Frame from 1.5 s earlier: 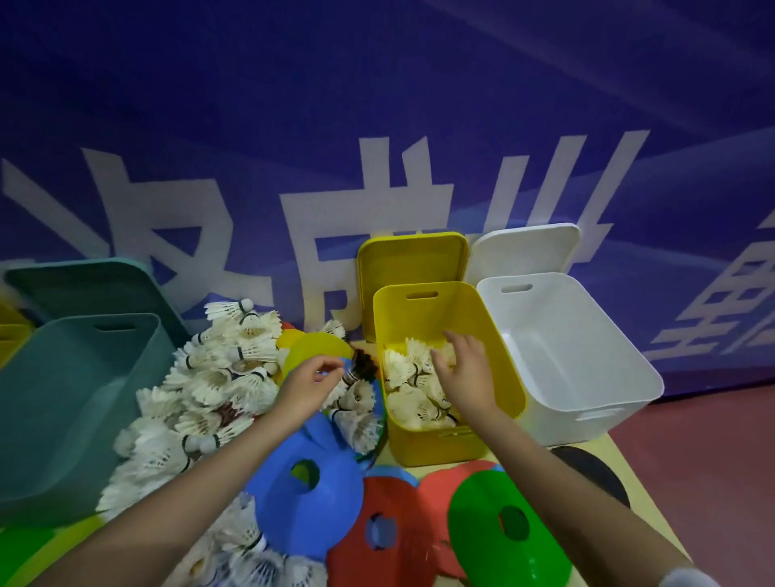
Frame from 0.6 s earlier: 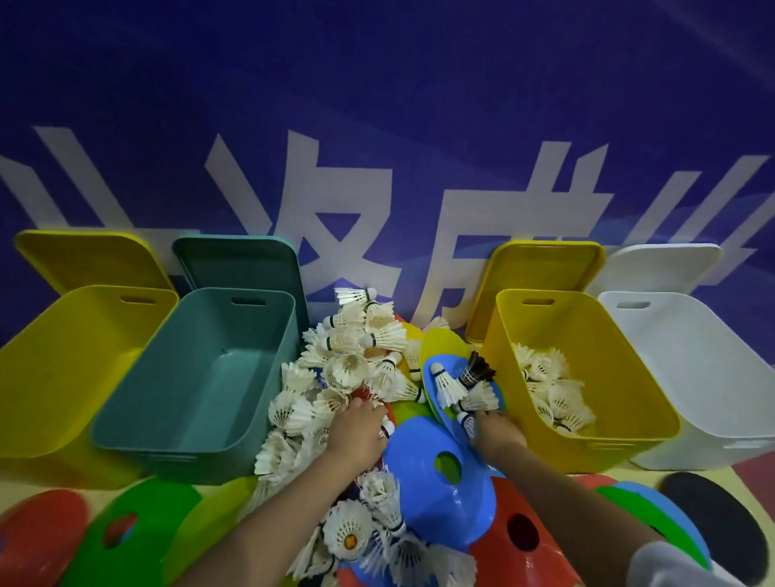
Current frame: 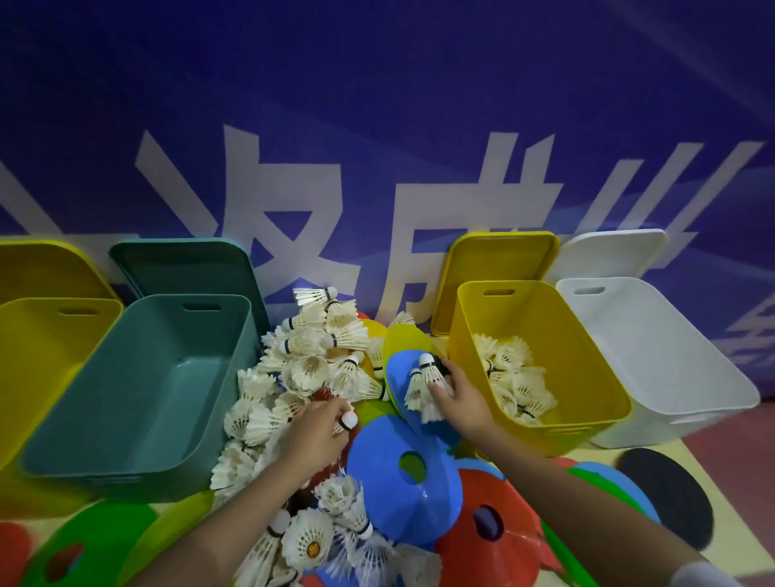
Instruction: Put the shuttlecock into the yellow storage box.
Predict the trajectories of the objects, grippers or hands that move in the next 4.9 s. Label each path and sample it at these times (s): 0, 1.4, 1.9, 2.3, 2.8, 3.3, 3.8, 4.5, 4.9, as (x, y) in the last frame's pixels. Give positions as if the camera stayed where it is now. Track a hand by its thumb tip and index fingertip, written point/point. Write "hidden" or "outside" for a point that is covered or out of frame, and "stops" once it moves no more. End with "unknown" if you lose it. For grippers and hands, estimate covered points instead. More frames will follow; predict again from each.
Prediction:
white shuttlecock: (434, 385) (528, 382) hidden hidden hidden hidden hidden hidden hidden
white shuttlecock: (341, 424) (475, 377) (510, 371) (550, 360) (555, 377) hidden hidden hidden hidden
white shuttlecock: (417, 390) (417, 390) (417, 390) (417, 390) (417, 390) (417, 390) (415, 393) (414, 398) (418, 371)
white shuttlecock: (360, 386) (360, 386) (360, 386) (360, 386) (360, 386) (360, 386) (360, 386) (360, 386) (377, 395)
left hand: (349, 430)/(352, 409) (467, 359)/(466, 348) (511, 365)/(501, 348) (555, 356)/(545, 344) (555, 361)/(553, 356) (413, 359)/(419, 353) (353, 362)/(348, 349) (372, 338)/(371, 350) (385, 397)/(370, 374)
right hand: (430, 380)/(442, 359) (529, 395)/(524, 375) (558, 361)/(557, 345) (606, 358)/(598, 342) (604, 357)/(594, 344) (518, 345)/(513, 329) (411, 376)/(418, 365) (405, 385)/(415, 370) (413, 376)/(417, 356)

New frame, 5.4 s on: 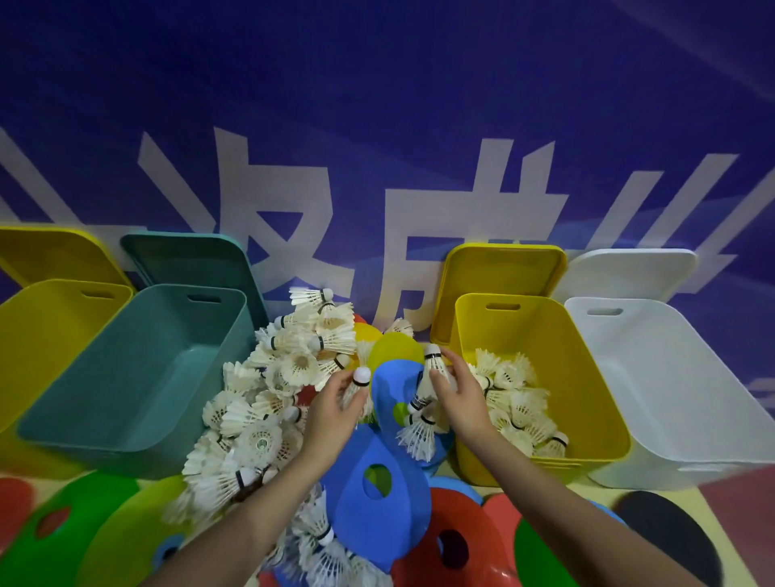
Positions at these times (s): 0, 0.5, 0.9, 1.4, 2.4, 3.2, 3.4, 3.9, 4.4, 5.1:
white shuttlecock: (435, 370) (537, 374) (503, 358) (486, 363) hidden hidden hidden hidden hidden hidden
white shuttlecock: (357, 390) (458, 377) (459, 387) (465, 377) (521, 362) hidden hidden hidden hidden hidden
white shuttlecock: (419, 437) (419, 437) (419, 437) (419, 437) (419, 437) (419, 437) (415, 433) (423, 418) (418, 410) (462, 355)
white shuttlecock: hidden (348, 389) (348, 389) (348, 389) (348, 389) (348, 389) (348, 389) (360, 393) (356, 385) (386, 342)
left hand: (366, 388)/(362, 371) (457, 371)/(455, 348) (448, 376)/(444, 360) (444, 363)/(442, 351) (525, 366)/(518, 355) (346, 372)/(353, 359) (324, 391)/(326, 374) (358, 395)/(368, 373) (356, 394)/(364, 368) (389, 345)/(387, 322)
right hand: (433, 367)/(437, 345) (540, 366)/(547, 360) (500, 361)/(507, 352) (504, 350)/(504, 334) (594, 366)/(588, 347) (426, 385)/(425, 370) (416, 427)/(418, 407) (415, 420)/(434, 407) (403, 417)/(427, 398) (460, 354)/(463, 343)

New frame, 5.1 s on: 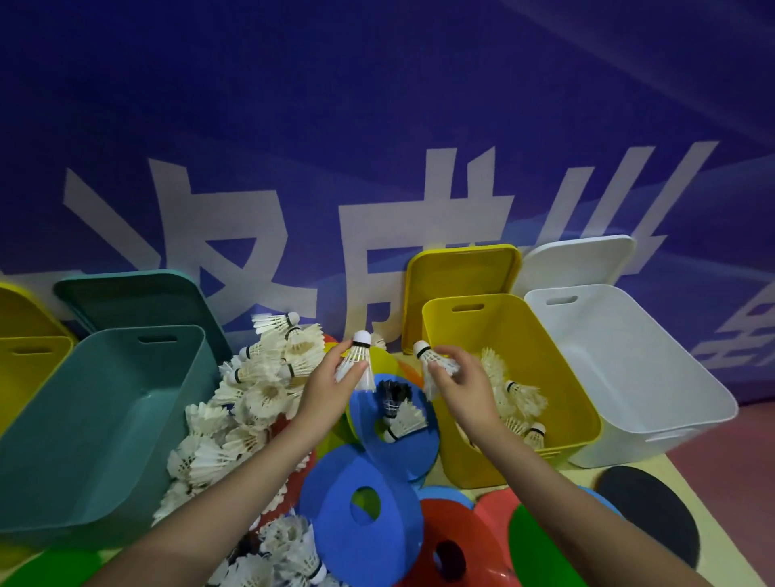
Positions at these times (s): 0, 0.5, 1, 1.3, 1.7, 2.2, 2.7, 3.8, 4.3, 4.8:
white shuttlecock: (434, 362) (490, 349) (481, 342) (489, 344) (489, 344) (489, 344) hidden hidden hidden hidden
white shuttlecock: (356, 359) (420, 363) (424, 363) (457, 342) (481, 360) (502, 354) hidden hidden hidden hidden
white shuttlecock: hidden hidden hidden hidden hidden hidden hidden (291, 552) (291, 552) (285, 532)
left hand: (360, 362)/(355, 339) (426, 361)/(413, 344) (430, 360)/(416, 344) (465, 341)/(453, 325) (492, 355)/(475, 344) (516, 348)/(501, 342) (404, 352)/(409, 337) (290, 534)/(292, 485) (270, 518)/(281, 492) outside/(257, 520)
right hand: (431, 361)/(433, 349) (495, 336)/(497, 336) (477, 338)/(493, 317) (535, 333)/(536, 311) (541, 353)/(543, 328) (543, 353)/(543, 328) (482, 352)/(474, 338) (311, 567)/(316, 517) (289, 568)/(315, 506) (280, 547)/(306, 513)

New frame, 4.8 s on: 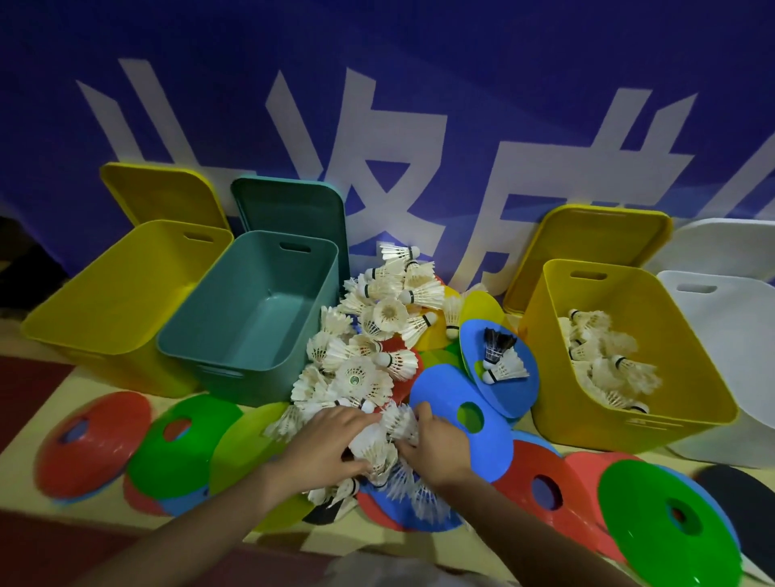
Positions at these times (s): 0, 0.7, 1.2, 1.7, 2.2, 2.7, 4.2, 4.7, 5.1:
white shuttlecock: (402, 425) (423, 398) (447, 382) (529, 347) (640, 355) hidden hidden hidden hidden
white shuttlecock: (368, 442) (363, 409) (363, 388) (432, 350) (570, 335) (620, 331) hidden hidden hidden
white shuttlecock: hidden hidden (401, 387) (401, 387) (401, 387) (401, 387) (401, 387) (401, 387) (383, 392)
white shuttlecock: (355, 379) (355, 379) hidden hidden hidden hidden hidden (358, 375) (351, 361)
left hand: (380, 462)/(384, 407) (372, 411)/(378, 382) (354, 378)/(355, 360) (423, 339)/(428, 316) (559, 320)/(563, 302) (610, 315)/(611, 297) (435, 347)/(446, 335) (367, 384)/(362, 341) (376, 393)/(385, 350)
right hand: (395, 436)/(416, 417) (416, 404)/(430, 374) (446, 385)/(448, 374) (531, 351)/(521, 352) (639, 364)/(648, 355) (692, 340)/(693, 319) (501, 348)/(490, 333) (402, 395)/(391, 366) (401, 404)/(389, 376)

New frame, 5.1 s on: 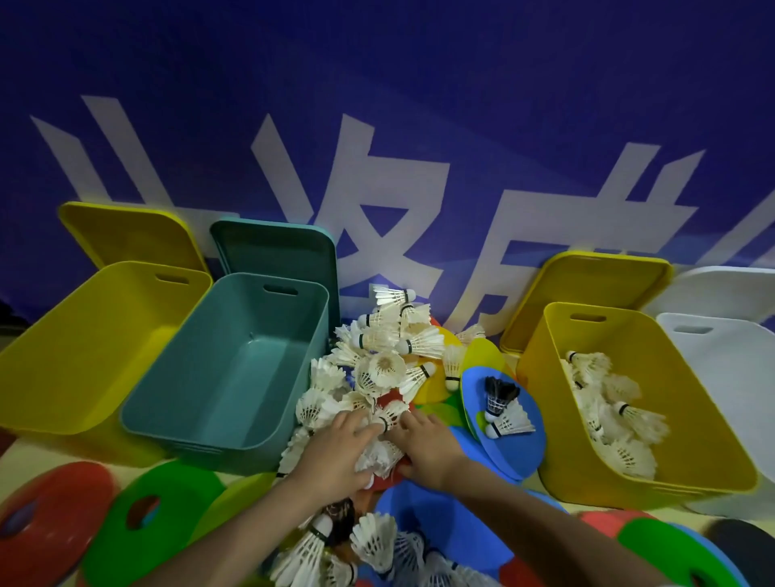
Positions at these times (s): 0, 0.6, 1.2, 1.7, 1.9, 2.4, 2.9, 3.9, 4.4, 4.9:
white shuttlecock: (381, 456) (412, 422) (623, 377) (592, 410) (590, 429) stops
white shuttlecock: (348, 431) (335, 410) (531, 385) (589, 393) (611, 382) (587, 346) (567, 348) stops
white shuttlecock: (510, 421) (510, 421) (510, 421) (510, 421) (510, 421) (510, 421) (510, 421) (510, 421) (493, 426) (492, 424)
white shuttlecock: (390, 415) (390, 415) (390, 415) (390, 415) (390, 415) (390, 415) (390, 415) (390, 415) (399, 422) (409, 418)
left hand: (376, 463)/(384, 412) (354, 411)/(346, 378) (543, 377)/(537, 357) (593, 375)/(577, 357) (610, 362)/(592, 347) (584, 325)/(569, 326) (592, 334)/(570, 322) (402, 412)/(406, 400) (402, 415)/(406, 396) (409, 423)/(413, 391)
right hand: (402, 471)/(387, 437) (414, 435)/(411, 403) (626, 387)/(629, 380) (608, 426)/(600, 394) (676, 394)/(672, 372) (681, 394)/(695, 362) (687, 395)/(692, 361) (505, 416)/(494, 401) (502, 425)/(490, 402) (511, 427)/(493, 405)

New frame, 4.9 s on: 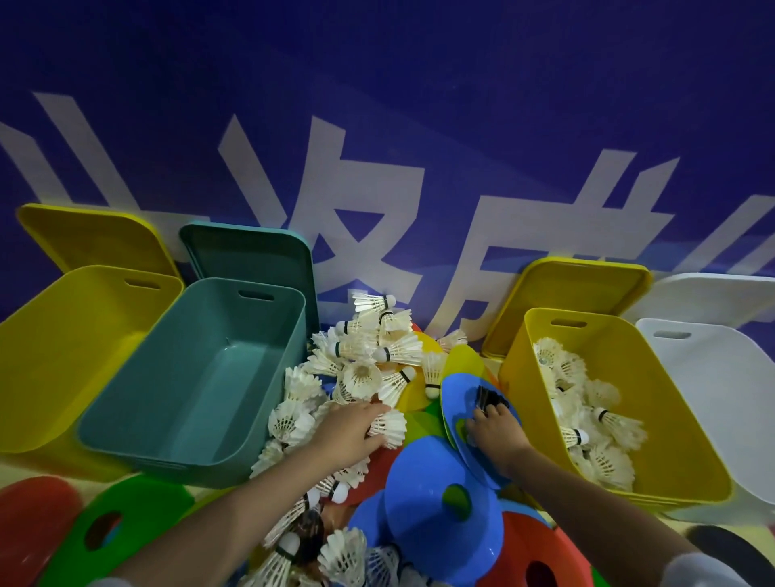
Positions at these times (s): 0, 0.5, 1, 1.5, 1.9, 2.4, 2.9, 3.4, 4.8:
white shuttlecock: (471, 432) (559, 433) (741, 434) (630, 356) (644, 351) hidden hidden hidden hidden
white shuttlecock: (386, 427) (438, 399) (546, 395) (511, 383) (538, 362) (590, 362) (607, 367) (588, 365) (588, 365)
left hand: (385, 433)/(390, 399) (442, 405)/(435, 376) (546, 398)/(536, 383) (516, 387)/(490, 375) (541, 363)/(521, 350) (593, 360)/(574, 353) (600, 361)/(584, 351) (525, 366)/(533, 357) (375, 381)/(365, 345)
right hand: (491, 435)/(473, 413) (513, 406)/(511, 388) (650, 413)/(644, 398) (549, 344)/(550, 343) (554, 362)/(551, 347) (653, 366)/(643, 353) (652, 365)/(642, 355) (616, 367)/(607, 351) (396, 360)/(394, 335)

